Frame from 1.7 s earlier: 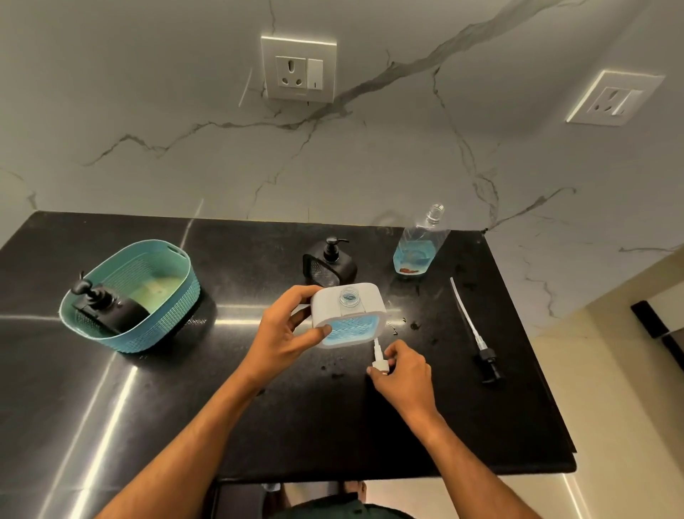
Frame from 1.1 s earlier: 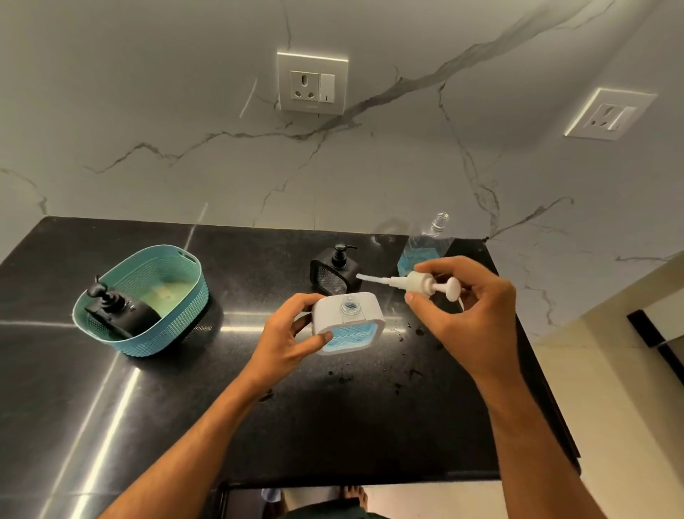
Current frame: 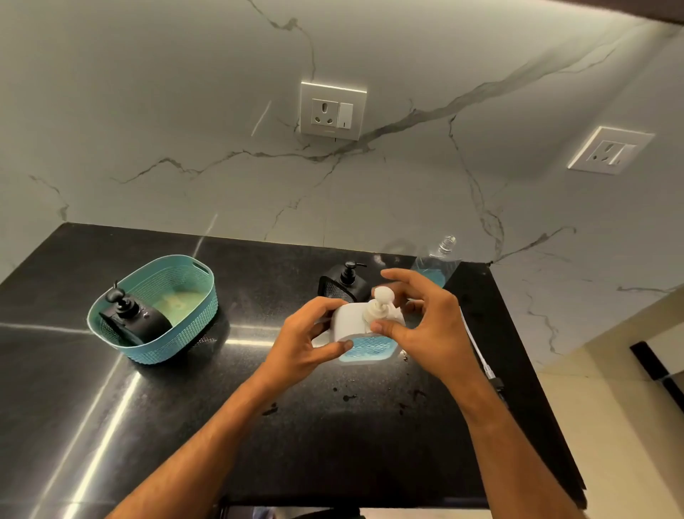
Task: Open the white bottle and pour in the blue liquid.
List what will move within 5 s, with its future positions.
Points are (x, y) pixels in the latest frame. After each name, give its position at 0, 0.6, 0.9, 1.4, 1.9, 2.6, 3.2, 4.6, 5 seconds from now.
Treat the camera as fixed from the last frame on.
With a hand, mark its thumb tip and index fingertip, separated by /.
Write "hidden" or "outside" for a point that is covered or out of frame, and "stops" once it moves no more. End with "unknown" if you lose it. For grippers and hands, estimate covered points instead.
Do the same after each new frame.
white dispenser bottle: (367, 332) (374, 326) (377, 327) (380, 331) (378, 337) (362, 336) (295, 316) (160, 293) (162, 296)
white pump head: (379, 306) (386, 301) (390, 303) (396, 307) (393, 309) (373, 309) (302, 295) (154, 280) (156, 286)
left hand: (353, 338)/(349, 304) (358, 332)/(355, 297) (360, 332)/(358, 296) (363, 337)/(361, 300) (361, 339)/(359, 303) (346, 339)/(342, 303) (269, 317)/(274, 276) (128, 290)/(156, 276) (130, 290)/(163, 279)
right hand: (368, 324)/(383, 276) (374, 319)/(391, 267) (376, 320)/(397, 267) (374, 326)/(400, 269) (377, 326)/(400, 281) (357, 324)/(379, 289) (308, 333)/(312, 290) (151, 316)/(168, 294) (162, 317)/(173, 297)

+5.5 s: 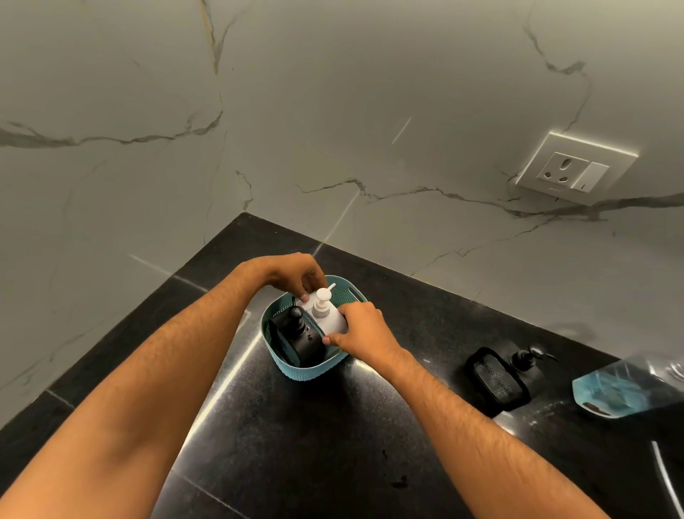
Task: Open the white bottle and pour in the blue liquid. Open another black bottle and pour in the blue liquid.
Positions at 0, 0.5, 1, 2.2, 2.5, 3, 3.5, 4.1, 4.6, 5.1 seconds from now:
black dispenser bottle: (500, 378) (500, 378) (500, 378) (540, 406) (552, 432) (554, 441) (565, 452) (576, 470) (579, 468) (577, 463)
black pump head: (526, 358) (526, 358) hidden (561, 396) (586, 420) (596, 433) (612, 442) (609, 449) (654, 457) outside
left hand: (302, 299)/(323, 290) (346, 259)/(356, 248) (500, 321)/(508, 299) (545, 425)/(523, 390) (583, 459)/(546, 420) (579, 464)/(551, 431) (603, 482)/(560, 439) (617, 505)/(562, 454) (595, 498)/(557, 457) (579, 490)/(553, 460)
right hand: (321, 338)/(336, 320) (348, 325)/(364, 297) (525, 346)/(545, 324) (541, 402)/(573, 386) (553, 412)/(595, 389) (571, 437)/(615, 365) (575, 436)/(632, 373) (567, 448)/(606, 404) (619, 458)/(629, 431) (663, 475)/(681, 457)

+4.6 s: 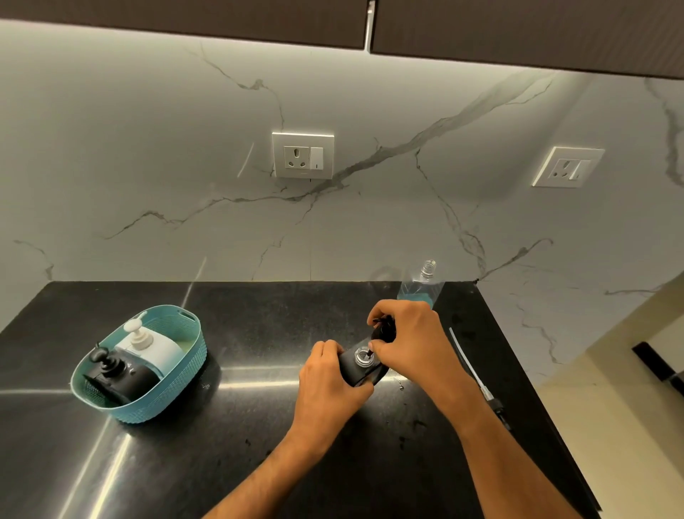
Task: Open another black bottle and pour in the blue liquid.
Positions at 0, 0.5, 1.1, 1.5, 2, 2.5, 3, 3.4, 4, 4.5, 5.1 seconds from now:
black dispenser bottle: (362, 365) (362, 364) (338, 362) (337, 370) (333, 374) (333, 373) (337, 369) (336, 362) (335, 358) (333, 366) (325, 367)
black pump head: (383, 331) (405, 327) (405, 376) (388, 399) (382, 403) (376, 409) stops
clear bottle of blue liquid: (420, 291) (420, 291) (420, 291) (420, 291) (420, 291) (420, 291) (420, 291) (421, 296) (424, 302) (414, 313) (384, 345)
left hand: (377, 380)/(347, 365) (370, 381)/(346, 369) (350, 375)/(323, 371) (353, 381)/(322, 379) (357, 385)/(320, 384) (362, 385)/(324, 380) (351, 386)/(337, 376) (350, 379)/(333, 367) (350, 374)/(331, 357) (349, 378)/(330, 368) (346, 378)/(328, 369)
right hand: (371, 343)/(369, 322) (383, 339)/(386, 322) (394, 382)/(402, 375) (378, 410)/(387, 398) (369, 409)/(383, 390) (397, 367)/(411, 350) (421, 310)/(445, 280) (416, 305)/(424, 280) (412, 308)/(425, 291) (396, 326)/(416, 293) (385, 356)/(397, 323)

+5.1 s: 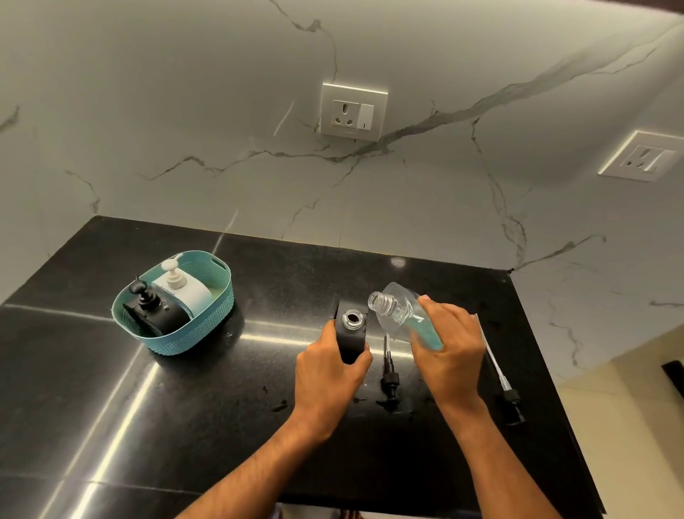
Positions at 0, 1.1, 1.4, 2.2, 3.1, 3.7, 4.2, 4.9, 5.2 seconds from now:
clear bottle of blue liquid: (411, 318) (431, 319) (433, 317) (432, 310) (433, 306) stops
right hand: (410, 330)/(427, 298) (418, 334)/(419, 296) (418, 334)/(421, 295) (420, 327)/(420, 289) (422, 321)/(422, 286) stops

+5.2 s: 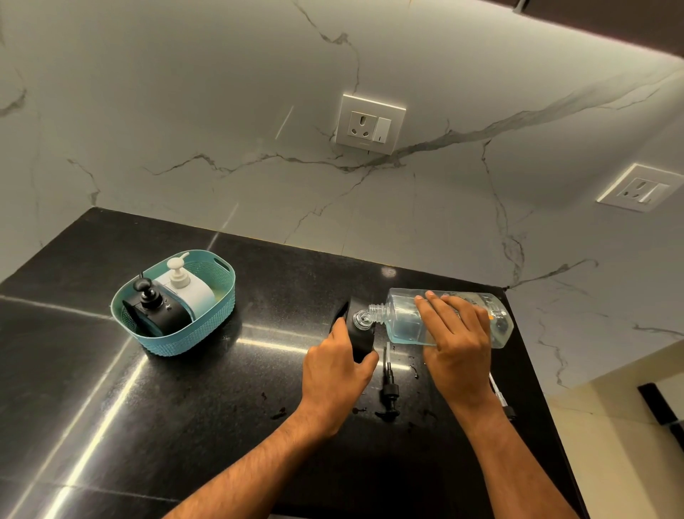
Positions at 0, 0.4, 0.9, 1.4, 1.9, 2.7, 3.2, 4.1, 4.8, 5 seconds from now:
black dispenser bottle: (360, 330) (360, 330) (361, 330) (363, 331) (363, 318) (385, 311) (398, 303) (387, 306) (369, 335) (368, 339)
black pump head: (390, 391) (390, 391) (390, 391) (390, 391) (390, 391) (390, 391) (390, 391) (390, 391) (407, 381) (437, 358)
clear bottle of blue liquid: (442, 318) (443, 318) (443, 319) (439, 321) (427, 317) (453, 290) (443, 282) (437, 285) stops
left hand: (374, 348)/(356, 332) (375, 346)/(357, 329) (375, 347)/(357, 331) (376, 349)/(359, 330) (367, 339)/(358, 318) (383, 321)/(379, 294) (388, 311)/(392, 283) (376, 313)/(381, 285) (355, 342)/(361, 311) (353, 346)/(359, 316)
right hand: (430, 331)/(431, 298) (428, 332)/(431, 298) (432, 332)/(431, 298) (429, 334)/(428, 300) (409, 339)/(433, 302) (441, 301)/(464, 273) (436, 291)/(454, 264) (444, 313)/(454, 305) (398, 388)/(410, 380) (423, 359)/(433, 350)

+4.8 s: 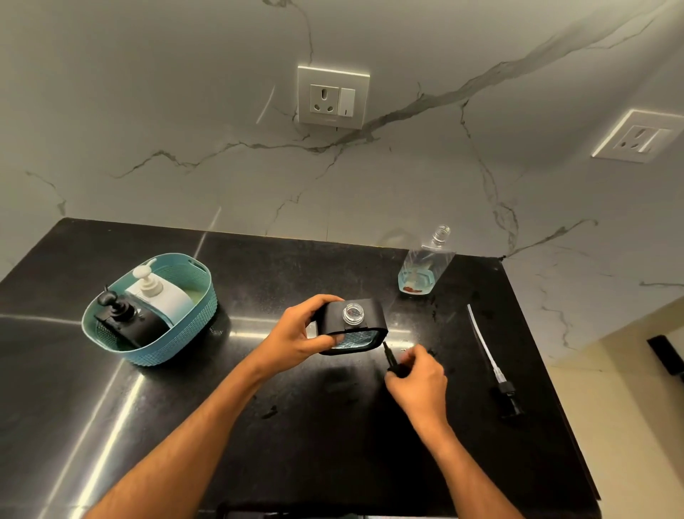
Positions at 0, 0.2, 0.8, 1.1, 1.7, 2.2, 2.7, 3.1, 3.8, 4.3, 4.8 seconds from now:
black dispenser bottle: (352, 326) (351, 332) (353, 343) (353, 349) (366, 357) (364, 357) (364, 356) (363, 356) (352, 346) (272, 313) (179, 239)
black pump head: (399, 368) (426, 344) (409, 319) (373, 333) (378, 339) (378, 339) (376, 335) (380, 337) (362, 326) (281, 294) (177, 212)
left hand: (337, 335)/(341, 303) (335, 340)/(339, 308) (342, 352)/(346, 319) (354, 358)/(357, 323) (362, 364)/(363, 327) (359, 363)/(363, 327) (356, 363)/(360, 325) (361, 360)/(365, 323) (340, 350)/(347, 312) (252, 319)/(265, 275) (141, 233)/(169, 198)
right hand: (389, 375)/(401, 367) (411, 345)/(421, 336) (390, 333)/(406, 305) (365, 347)/(375, 317) (369, 363)/(381, 322) (361, 362)/(387, 313) (361, 359)/(384, 314) (360, 356)/(377, 330) (353, 364)/(364, 304) (291, 338)/(282, 294) (172, 255)/(184, 226)

